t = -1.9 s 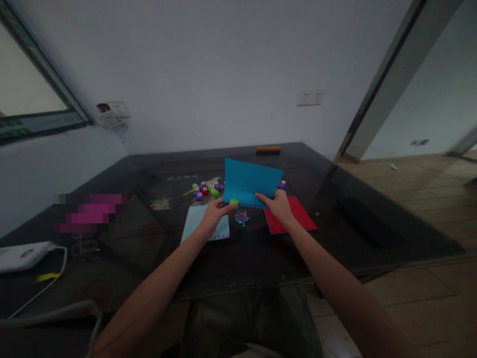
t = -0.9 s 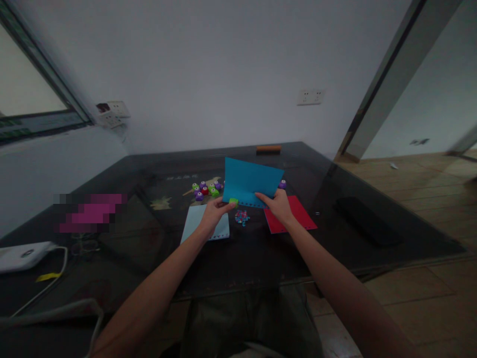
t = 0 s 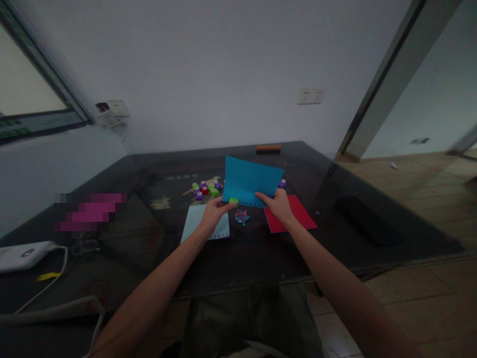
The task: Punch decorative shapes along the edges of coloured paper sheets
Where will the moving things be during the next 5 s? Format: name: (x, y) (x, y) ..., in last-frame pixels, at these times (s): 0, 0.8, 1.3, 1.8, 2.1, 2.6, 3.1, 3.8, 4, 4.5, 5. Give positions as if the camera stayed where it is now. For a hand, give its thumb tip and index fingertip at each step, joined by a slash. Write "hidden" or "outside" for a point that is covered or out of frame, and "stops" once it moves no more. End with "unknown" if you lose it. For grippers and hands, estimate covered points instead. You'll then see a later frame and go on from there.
bright blue paper sheet: (252, 183) (252, 183) (252, 183) (253, 183) (254, 183) (256, 185) (256, 184) (258, 183) (258, 183) (260, 181) (283, 167)
green craft punch: (234, 202) (233, 202) (234, 202) (235, 202) (237, 203) (238, 206) (240, 208) (239, 212) (238, 213) (236, 209) (231, 202)
left hand: (236, 204)/(236, 199) (236, 203)/(236, 200) (236, 204)/(236, 199) (238, 204)/(238, 199) (239, 204)/(239, 200) (240, 206)/(241, 203) (243, 210)/(244, 205) (244, 216)/(242, 211) (243, 220)/(243, 210) (238, 216)/(240, 204) (233, 203)/(236, 195)
right hand: (256, 194)/(258, 196) (256, 194)/(258, 196) (256, 194)/(258, 198) (257, 194)/(259, 196) (259, 193)/(260, 190) (260, 192)/(261, 188) (261, 191)/(263, 189) (263, 189)/(266, 189) (263, 189)/(267, 188) (265, 188)/(267, 185) (285, 178)/(289, 172)

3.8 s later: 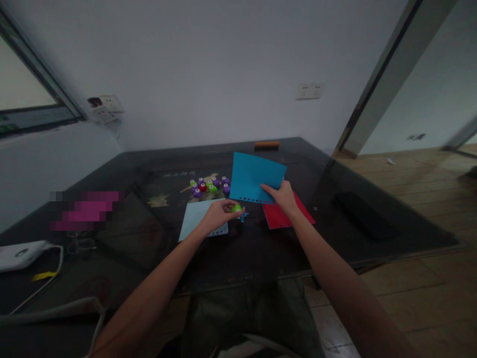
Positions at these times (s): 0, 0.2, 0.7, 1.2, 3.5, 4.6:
bright blue paper sheet: (256, 179) (256, 179) (258, 177) (281, 163) (305, 170) (286, 193)
green craft punch: (237, 209) (236, 210) (234, 205) (229, 199) (264, 178) (264, 178)
left hand: (242, 213)/(240, 207) (242, 216)/(242, 206) (236, 212)/(238, 201) (231, 199)/(234, 192) unknown
right hand: (261, 185)/(264, 186) (262, 185)/(265, 185) (263, 184)/(265, 182) (284, 174)/(287, 168) (307, 178)/(308, 173) (300, 191)/(301, 190)

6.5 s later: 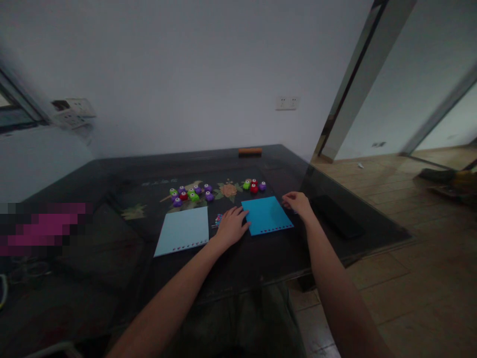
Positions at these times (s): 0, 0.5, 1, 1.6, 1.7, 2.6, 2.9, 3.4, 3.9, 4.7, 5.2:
left hand: (249, 223)/(249, 212) (250, 223)/(249, 212) (260, 236)/(266, 225) (258, 235)/(265, 225) (258, 235)/(265, 225) (250, 222)/(258, 209) (250, 223)/(258, 211) (228, 203)/(235, 195) (170, 208)/(174, 206) (180, 225)/(179, 210) (180, 226)/(178, 210)
right hand: (283, 198)/(283, 199) (280, 198)/(280, 199) (260, 195)/(258, 197) (254, 201)/(254, 198) (254, 201)/(255, 198) (276, 196)/(275, 196) (276, 196)/(275, 196) (276, 193)/(276, 194) (242, 184)/(242, 185) (193, 223)/(198, 211) (193, 223)/(196, 207)

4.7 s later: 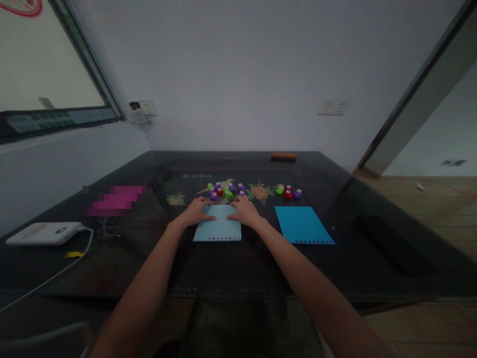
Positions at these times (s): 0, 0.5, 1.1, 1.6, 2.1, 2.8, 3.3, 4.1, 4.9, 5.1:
pale blue paper sheet: (218, 222) (218, 222) (218, 222) (218, 220) (219, 219) (231, 201) (232, 198) (225, 188) (215, 180) (207, 175)
left hand: (215, 218)/(215, 204) (215, 218)/(214, 204) (215, 219)/(214, 204) (215, 219)/(212, 203) (214, 207)/(211, 194) (221, 207)/(222, 211) (224, 210)/(226, 207) (219, 205)/(219, 208) (214, 200)/(213, 202) (211, 196)/(211, 197)
right hand: (227, 218)/(232, 208) (228, 218)/(231, 203) (228, 218)/(230, 205) (234, 207)/(235, 205) (235, 204)/(240, 209) (248, 189)/(249, 192) (246, 188)/(246, 191) (243, 191)/(243, 198) (251, 184)/(246, 189) (252, 185)/(248, 188)

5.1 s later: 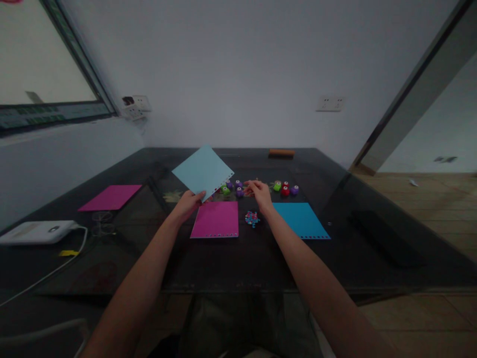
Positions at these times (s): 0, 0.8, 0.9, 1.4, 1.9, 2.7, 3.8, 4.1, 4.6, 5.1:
pale blue paper sheet: (203, 172) (197, 171) (200, 171) (224, 175) (237, 178) (241, 180) (249, 185) stops
purple craft punch: (239, 193) (239, 190) (239, 191) (251, 198) (264, 200) (260, 204) (257, 210) stops
left hand: (207, 193)/(208, 194) (208, 191)/(209, 191) (210, 192)/(212, 192) (231, 201)/(227, 209) (248, 206)/(245, 206) (247, 209)/(246, 210) (248, 211)/(246, 212) stops
right hand: (249, 181)/(245, 185) (236, 195)/(241, 192) (236, 195)/(241, 192) (245, 202)/(245, 196) (265, 203)/(262, 197) (260, 207)/(259, 202) (254, 214)/(255, 209) stops

